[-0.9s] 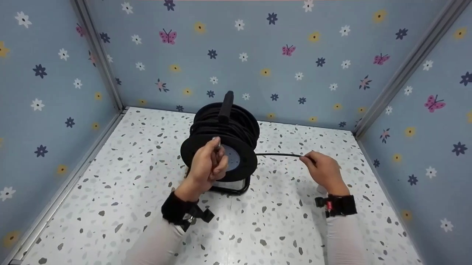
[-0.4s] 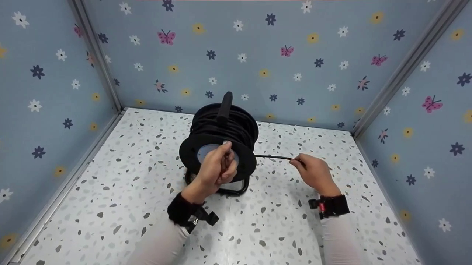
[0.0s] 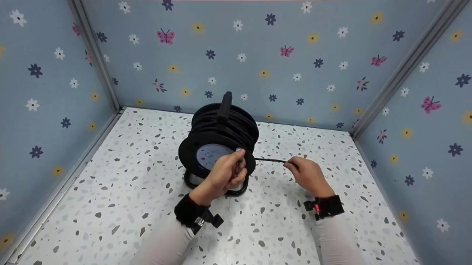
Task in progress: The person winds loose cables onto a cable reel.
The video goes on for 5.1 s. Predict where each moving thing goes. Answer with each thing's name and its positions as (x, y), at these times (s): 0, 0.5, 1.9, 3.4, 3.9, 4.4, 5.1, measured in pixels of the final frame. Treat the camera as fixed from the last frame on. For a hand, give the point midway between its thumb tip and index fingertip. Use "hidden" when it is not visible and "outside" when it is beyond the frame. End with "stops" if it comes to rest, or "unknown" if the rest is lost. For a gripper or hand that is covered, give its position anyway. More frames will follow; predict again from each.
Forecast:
black cable with white plug: (271, 160) (267, 164) (259, 171) hidden (186, 126) (196, 111) (214, 103)
left hand: (235, 157) (247, 171) (198, 181) (188, 148) (208, 144) (231, 151) (244, 161)
right hand: (282, 163) (273, 167) (249, 172) (242, 168) stops

